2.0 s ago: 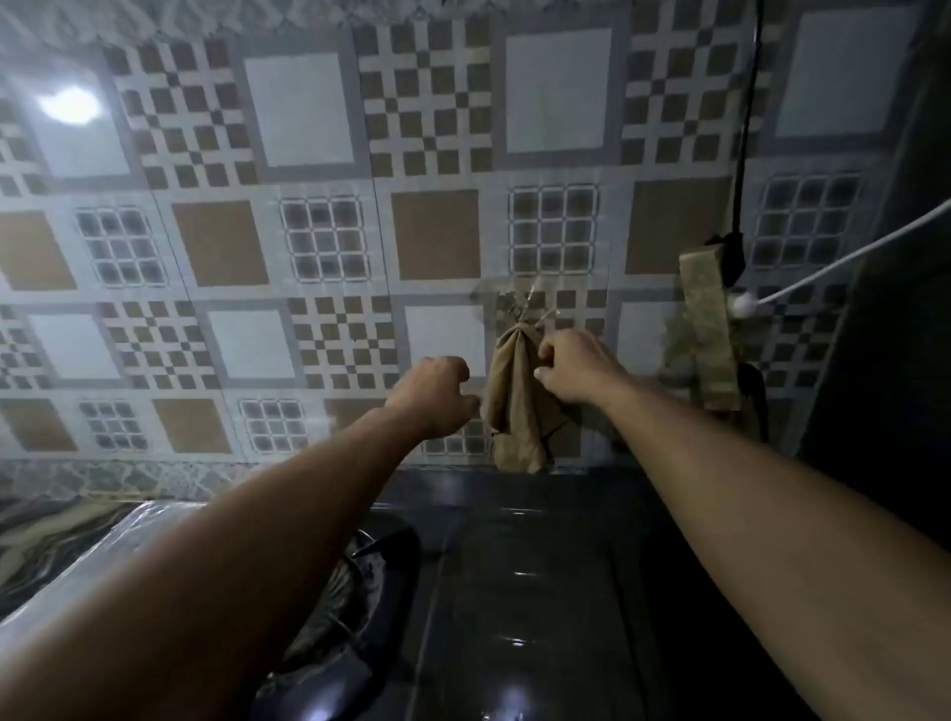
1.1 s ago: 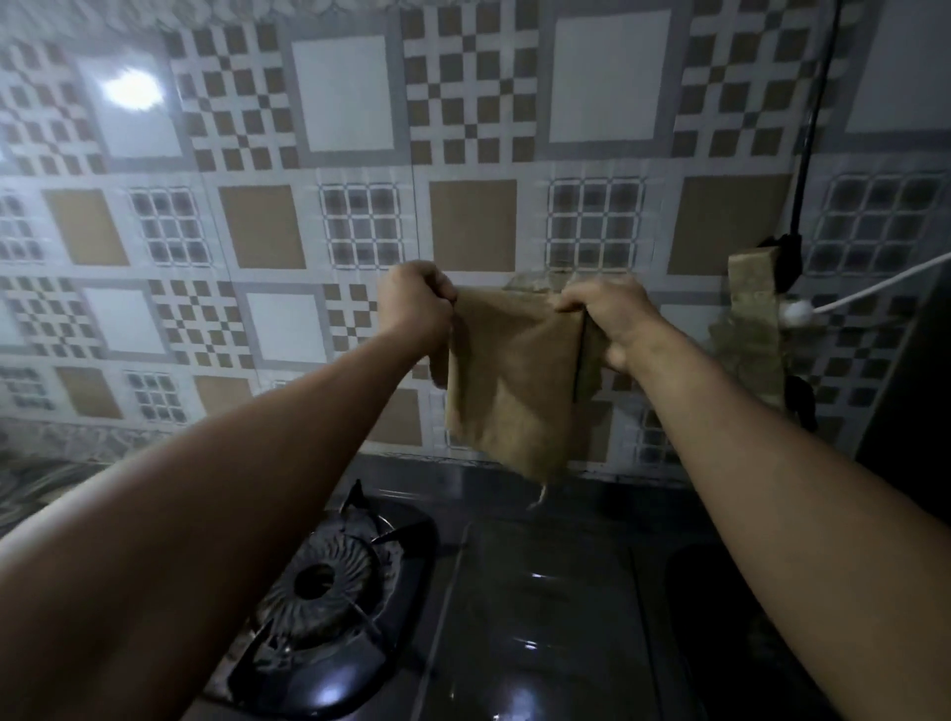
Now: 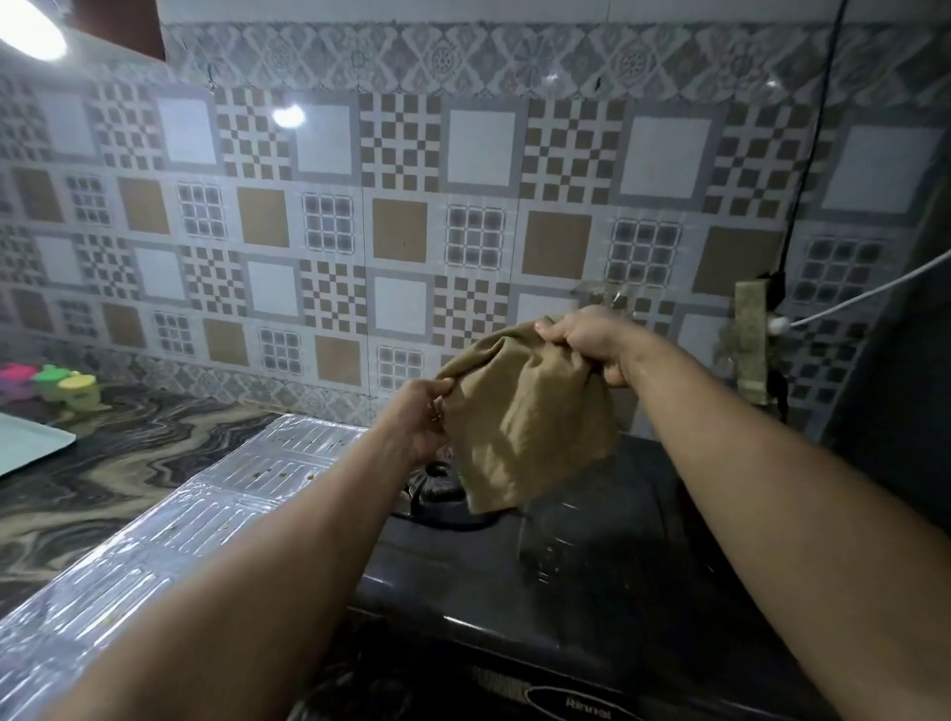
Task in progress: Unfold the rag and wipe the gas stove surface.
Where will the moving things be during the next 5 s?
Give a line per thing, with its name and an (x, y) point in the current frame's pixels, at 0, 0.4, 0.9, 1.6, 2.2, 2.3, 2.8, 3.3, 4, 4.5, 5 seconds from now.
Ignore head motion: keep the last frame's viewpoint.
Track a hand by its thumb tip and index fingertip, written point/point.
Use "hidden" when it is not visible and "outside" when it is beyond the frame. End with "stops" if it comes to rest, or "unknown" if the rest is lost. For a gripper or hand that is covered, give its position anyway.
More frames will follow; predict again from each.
tan cloth rag: (526, 416) (497, 421) (486, 434) (449, 448) (423, 468) (430, 480) (400, 503) (364, 500) (403, 493) (451, 514) (471, 520)
left hand: (456, 392)/(465, 391) (401, 358)/(401, 363) (389, 401)/(355, 326) (389, 405)/(374, 397) (425, 405)/(422, 409) (425, 391)/(424, 413) (385, 451)/(409, 427) (351, 439)/(396, 403) (410, 406)/(405, 405) (433, 420)/(428, 434) (429, 412)/(428, 441)
right hand: (530, 329)/(530, 345) (517, 337)/(533, 351) (533, 364)/(531, 332) (535, 372)/(533, 371) (457, 401)/(449, 406) (471, 404)/(443, 409) (485, 437)/(436, 422) (444, 462)/(424, 456) (441, 390)/(441, 389) (450, 431)/(439, 428) (453, 457)/(446, 447)

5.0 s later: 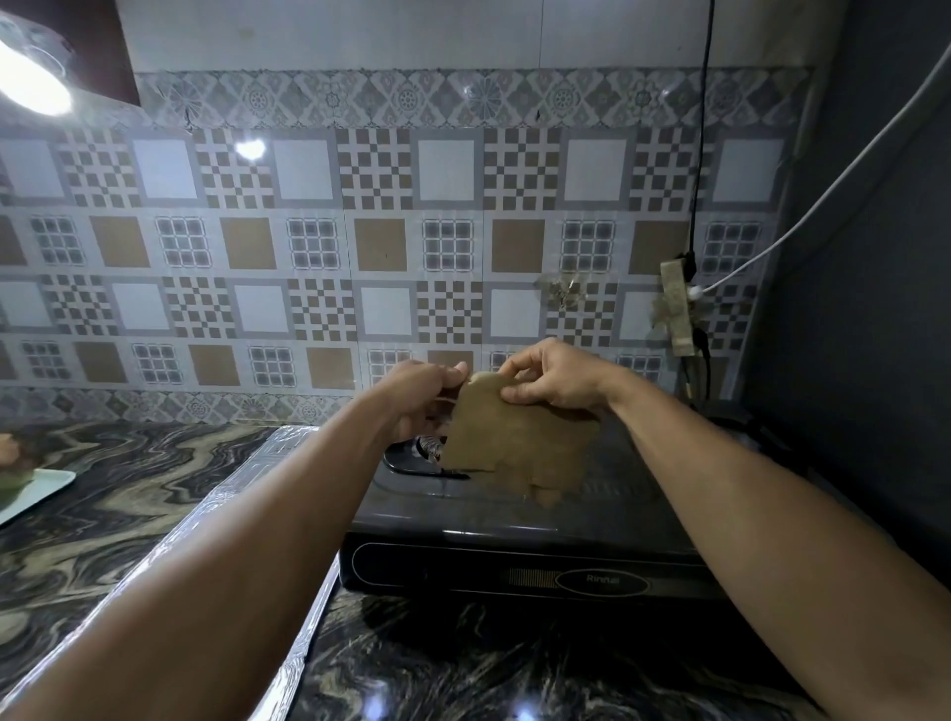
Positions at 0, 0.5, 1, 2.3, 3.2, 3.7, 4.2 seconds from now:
tan cloth rag: (516, 436) (516, 435) (480, 440) (549, 480) (371, 490) (433, 507) (537, 502)
left hand: (473, 368)/(474, 389) (477, 371)/(473, 388) (479, 361)/(475, 345) (346, 478)/(344, 494) (302, 501)/(309, 499) (359, 471)/(359, 477) (459, 481)/(459, 444)
right hand: (498, 394)/(491, 389) (489, 387)/(482, 384) (487, 428)/(485, 411) (534, 488)/(520, 467) (346, 513)/(331, 483) (420, 535)/(399, 496) (518, 520)/(508, 488)

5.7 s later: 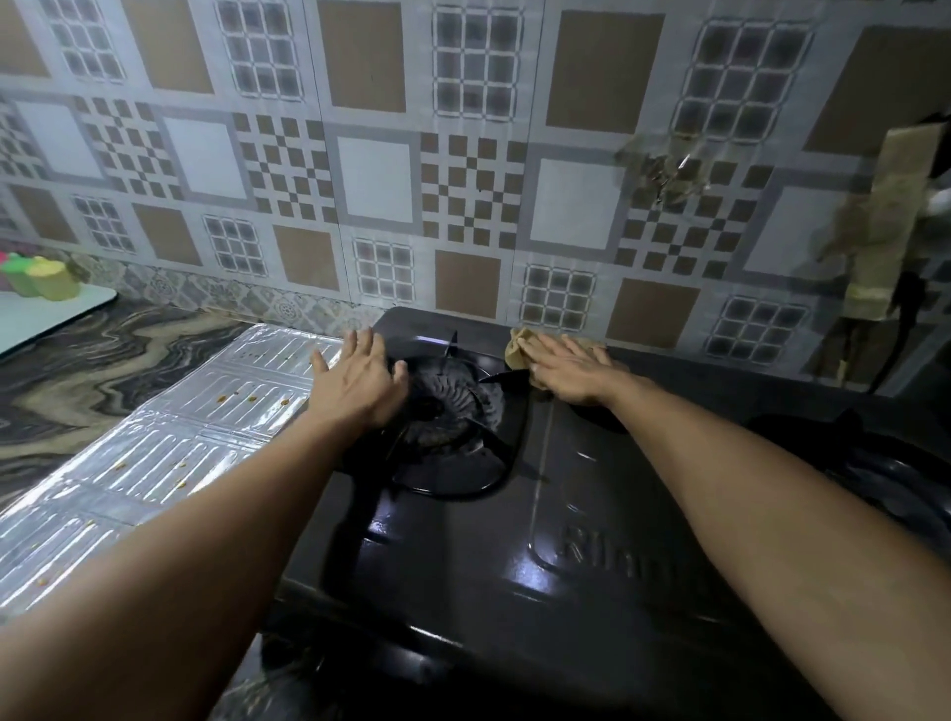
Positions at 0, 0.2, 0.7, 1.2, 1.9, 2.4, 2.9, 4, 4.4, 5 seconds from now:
tan cloth rag: (532, 357) (509, 344) (426, 322) (407, 328) (486, 341) (452, 330) (361, 346) (253, 455) (251, 459) (375, 322)
left hand: (400, 359)/(374, 331) (388, 363)/(377, 340) (378, 356)/(380, 332) (379, 366)/(381, 338) (366, 362)/(374, 335) (388, 356)/(384, 338) (222, 430)/(229, 470) (229, 524)/(193, 484) (231, 534)/(193, 538) (321, 405)/(311, 352)
right hand: (531, 362)/(523, 340) (511, 350)/(503, 327) (429, 336)/(413, 313) (394, 345)/(370, 322) (492, 349)/(471, 332) (455, 336)/(430, 323) (376, 338)/(338, 354) (270, 457)/(245, 466) (274, 456)/(247, 458) (393, 328)/(382, 315)

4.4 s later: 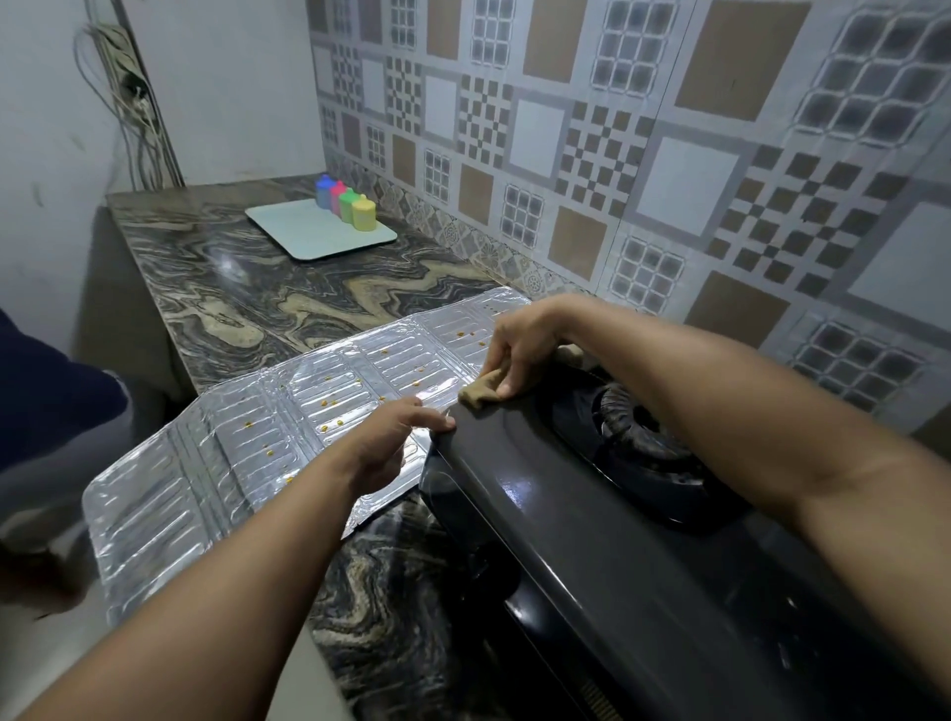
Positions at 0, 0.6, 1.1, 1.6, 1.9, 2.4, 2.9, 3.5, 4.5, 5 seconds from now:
tan cloth rag: (486, 387) (622, 320) (752, 386) (823, 437) (838, 500) (860, 459) (950, 496) outside outside outside
left hand: (461, 434)/(438, 423) (559, 369)/(567, 321) (756, 412)/(743, 367) (775, 431)/(747, 388) (761, 433)/(745, 416) (776, 449)/(777, 402) (776, 449)/(774, 399) outside outside outside
right hand: (504, 393)/(482, 385) (638, 331)/(630, 316) (787, 414)/(758, 384) (835, 455)/(815, 423) (827, 530)/(818, 489) (867, 454)/(865, 441) outside outside outside outside

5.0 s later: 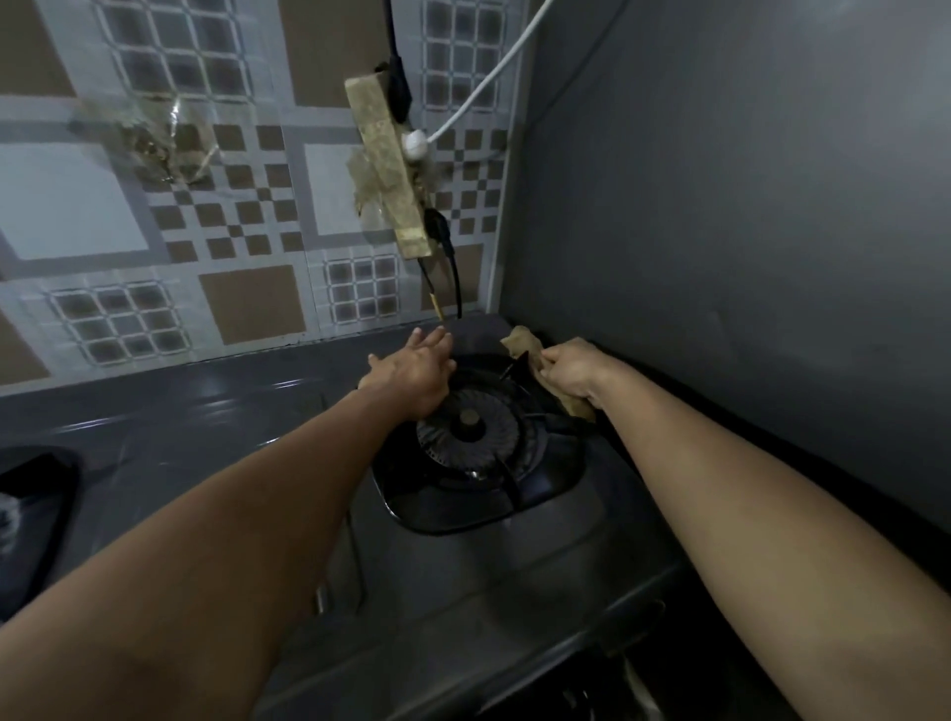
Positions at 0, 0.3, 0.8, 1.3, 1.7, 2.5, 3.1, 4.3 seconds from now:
tan cloth rag: (542, 369) (574, 404) (550, 540) (552, 540) (575, 487) (269, 599) (254, 419) (141, 524)
left hand: (448, 359)/(449, 331) (450, 360)/(447, 331) (481, 398)/(462, 351) (461, 436)/(450, 384) (434, 445)/(443, 374) (211, 388)/(201, 359) (62, 449)/(34, 429) (34, 447)/(41, 432)
right hand: (542, 363)/(541, 364) (579, 413)/(573, 411) (561, 582)/(533, 521) (544, 579)/(544, 503) (581, 516)/(600, 460) (232, 670)/(297, 524) (214, 441)/(278, 381) (72, 579)/(129, 509)

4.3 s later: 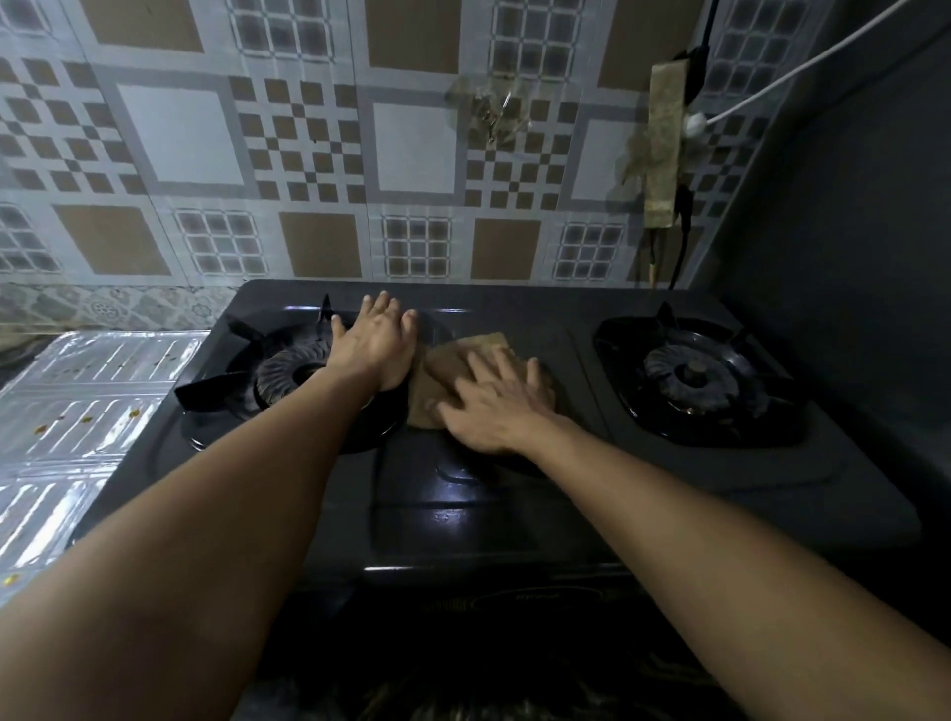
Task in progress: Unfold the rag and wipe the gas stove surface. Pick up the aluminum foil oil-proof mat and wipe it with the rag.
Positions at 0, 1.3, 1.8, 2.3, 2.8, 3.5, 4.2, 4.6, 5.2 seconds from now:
tan cloth rag: (464, 379) (627, 529) (734, 526) (849, 490) (609, 543) (233, 548) (14, 604) outside outside
left hand: (408, 312)/(395, 307) (603, 393)/(576, 398) (632, 401)/(591, 406) (628, 430)/(590, 405) (451, 414)/(430, 443) outside/(99, 523) outside outside outside
right hand: (434, 398)/(447, 370) (624, 591)/(625, 509) (722, 564)/(705, 484) (845, 499)/(834, 460) (605, 604)/(551, 485) (212, 608)/(184, 512) outside/(68, 571) outside outside

